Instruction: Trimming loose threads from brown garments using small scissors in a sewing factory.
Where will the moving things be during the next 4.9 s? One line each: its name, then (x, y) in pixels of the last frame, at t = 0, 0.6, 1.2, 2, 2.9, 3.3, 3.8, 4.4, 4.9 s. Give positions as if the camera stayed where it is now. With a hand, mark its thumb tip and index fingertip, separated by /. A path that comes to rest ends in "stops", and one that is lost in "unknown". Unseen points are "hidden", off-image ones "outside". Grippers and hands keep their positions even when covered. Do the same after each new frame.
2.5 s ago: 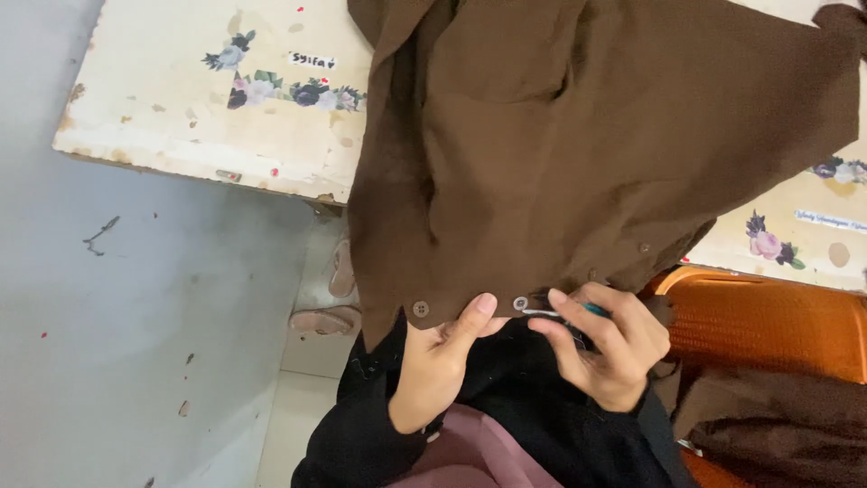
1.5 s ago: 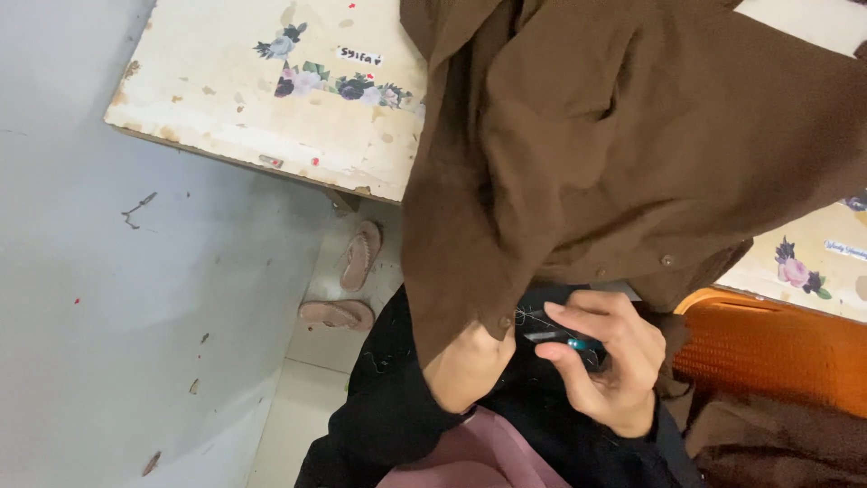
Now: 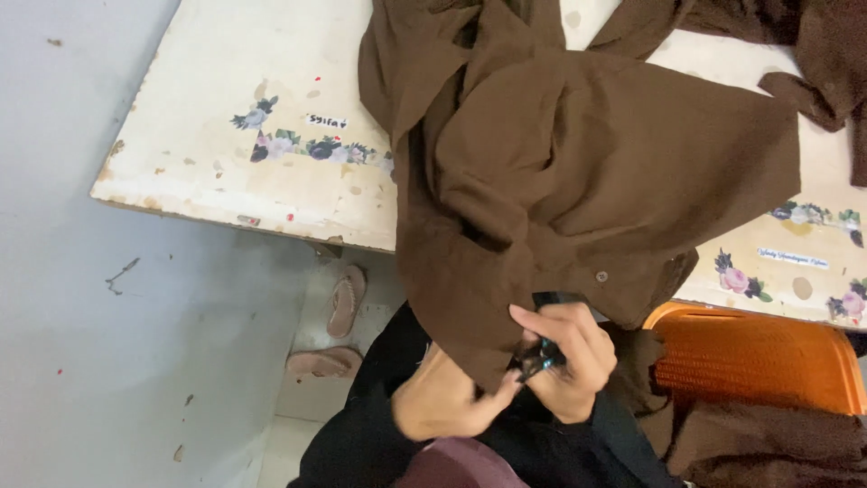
brown button-up shirt: (542, 169) (545, 169) (546, 173) (544, 175) (548, 167) (536, 170) (475, 176) (487, 192) (482, 195)
small black and teal thread snips: (534, 361) (542, 344) (565, 331) (572, 347) (569, 344) (514, 340) (703, 260) (847, 327) (702, 255)
left hand: (517, 373)/(523, 353) (492, 330)/(461, 369) (491, 328)/(457, 370) (476, 315)/(484, 304) (490, 325)/(496, 320) (398, 297)/(381, 271) (215, 265)/(134, 293) (407, 144)/(390, 190) (442, 146)/(428, 133)
right hand: (530, 322)/(520, 311) (535, 316)/(523, 311) (542, 329)/(548, 304) (523, 359)/(559, 306) (528, 315)/(515, 325) (495, 337)/(473, 306) (679, 247)/(713, 212) (830, 309)/(842, 303) (681, 244)/(687, 240)

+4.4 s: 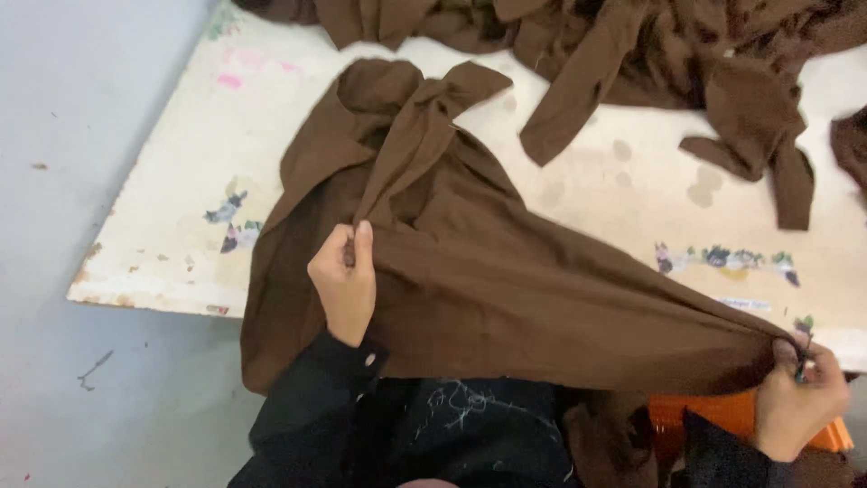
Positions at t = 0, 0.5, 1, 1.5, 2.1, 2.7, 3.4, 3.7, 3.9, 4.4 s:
brown button-up shirt: (447, 258) (443, 259) (479, 267) (495, 238) (495, 212) (485, 152) (478, 152) (477, 172) (477, 182) (495, 212)
small black and teal thread snips: (801, 359) (654, 301) (821, 282) (752, 241) (597, 273) (624, 180) (603, 406) (654, 398) (717, 393) (579, 328)
left hand: (363, 226)/(350, 267) (403, 219)/(388, 208) (313, 195)/(356, 175) (464, 314)/(476, 265) (457, 261)/(460, 227) (440, 157)/(446, 119) (445, 169)/(444, 147) (365, 198)/(344, 172) (388, 256)/(371, 231) (469, 323)/(466, 297)
right hand: (783, 343)/(792, 336) (633, 291)/(638, 287) (802, 260)/(803, 268) (727, 223)/(727, 205) (593, 282)/(576, 240) (617, 175)/(609, 158) (567, 377)/(584, 383) (628, 367)/(638, 350) (744, 363)/(713, 379) (561, 316)/(562, 285)

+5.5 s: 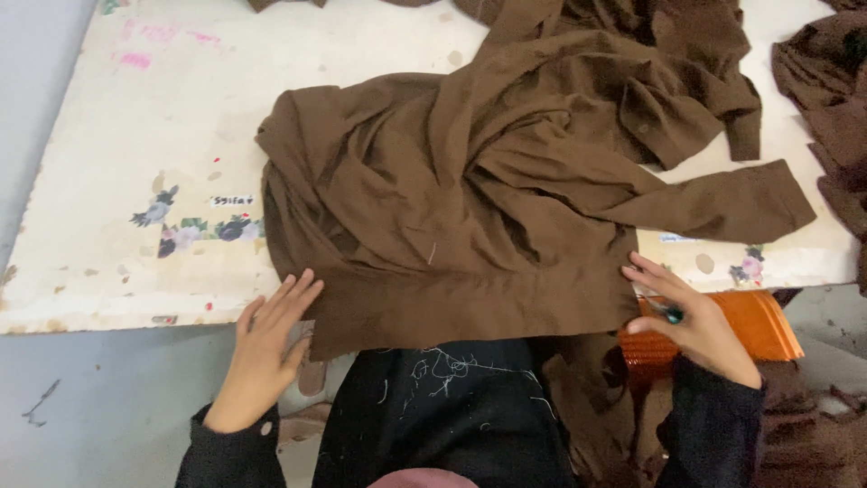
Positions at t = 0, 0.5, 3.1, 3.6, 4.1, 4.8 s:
brown button-up shirt: (481, 203) (482, 202) (524, 191) (504, 238) stops
small black and teal thread snips: (664, 309) (669, 289) hidden hidden (544, 170) (559, 173)
left hand: (301, 343)/(323, 283) (298, 295)/(321, 294) (224, 89)/(251, 106) (326, 163)/(320, 162) (336, 226)/(331, 217) (397, 238)/(382, 216)
right hand: (628, 329)/(621, 268) (644, 282)/(633, 285) unknown

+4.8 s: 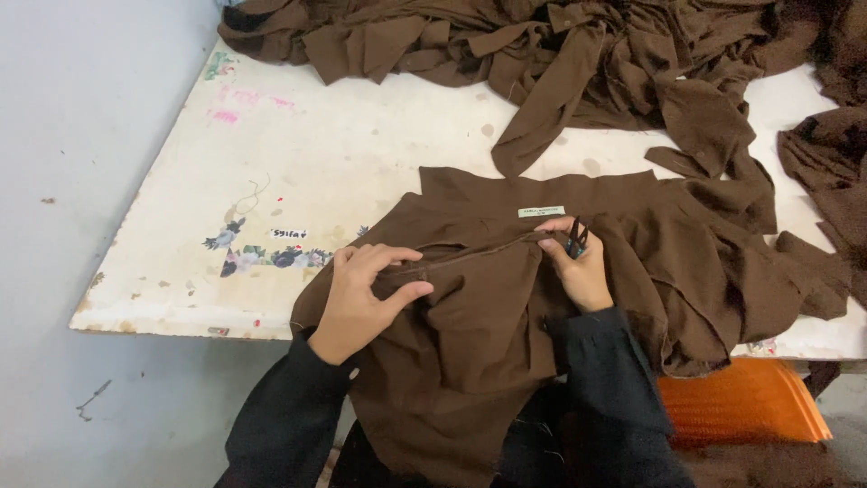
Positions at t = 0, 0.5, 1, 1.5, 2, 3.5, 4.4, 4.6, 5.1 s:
brown button-up shirt: (528, 291) (532, 289) (526, 294) (517, 291) (495, 283) (519, 101) (484, 214) (488, 216) (501, 239)
small black and teal thread snips: (576, 240) (572, 241) (569, 240) (550, 255) (655, 290) hidden (647, 192) (653, 195) (659, 195)
left hand: (432, 284)/(420, 265) (426, 269)/(424, 267) (414, 308)/(423, 310) (446, 310)/(415, 262) (316, 247)/(298, 225) (27, 161)/(52, 167) (334, 190)/(313, 172) (308, 194)/(282, 181) (297, 213)/(324, 198)
right hand: (541, 236)/(539, 226) (539, 236)/(539, 228) (534, 237)/(534, 229) (516, 242)/(512, 230) (633, 280)/(630, 267) outside (637, 188)/(632, 172) (641, 187)/(637, 175) (637, 173)/(630, 167)

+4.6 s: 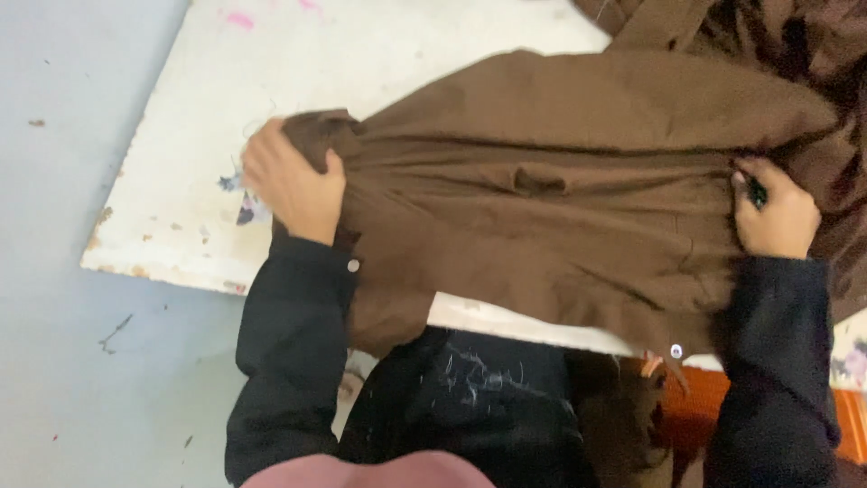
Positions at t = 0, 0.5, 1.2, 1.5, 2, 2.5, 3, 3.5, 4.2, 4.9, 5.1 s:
brown button-up shirt: (542, 197) (558, 241) (591, 291) (622, 258) (601, 289) (568, 289) (574, 283) (614, 131) (586, 245) (584, 230) (585, 227)
small black and teal thread snips: (755, 191) (780, 209) outside outside (786, 240) (708, 136) outside outside (746, 361) (625, 329) (623, 332)
left hand: (329, 152)/(299, 135) (312, 192)/(347, 170) (277, 222)/(318, 192) (218, 206)/(315, 135) (393, 195)/(441, 179) (342, 148)/(389, 145) outside/(436, 10) outside (474, 263)/(489, 224) (557, 270)/(539, 253) (550, 251)/(539, 254)
right hand: (742, 179)/(741, 161) (756, 175)/(748, 164) outside outside (732, 203)/(732, 166) (635, 129)/(631, 97) (516, 147)/(519, 110) outside (725, 309)/(712, 293) (615, 304)/(614, 295) (613, 306)/(615, 298)

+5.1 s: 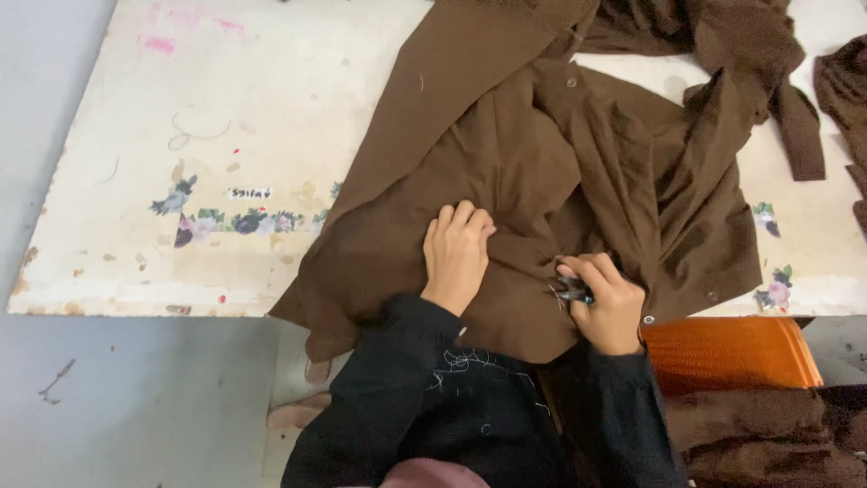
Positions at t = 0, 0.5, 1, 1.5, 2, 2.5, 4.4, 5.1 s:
brown button-up shirt: (522, 197) (520, 203) (514, 221) (513, 239) (510, 228) (512, 236) (805, 294) hidden
small black and teal thread snips: (572, 290) (566, 322) (523, 395) (707, 381) (532, 296) (536, 310) hidden hidden
left hand: (494, 225)/(485, 230) (497, 251)/(476, 245) (464, 245)/(452, 243) (419, 251)/(424, 264) (470, 283)/(460, 288) (382, 254)/(397, 275) (396, 185)/(373, 142) outside
right hand: (559, 267)/(560, 260) (551, 297)/(547, 288) (523, 379)/(501, 368) (645, 329)/(635, 312) (510, 277)/(511, 277) (510, 301)/(505, 295) (790, 316)/(827, 278) (507, 165)/(509, 139)

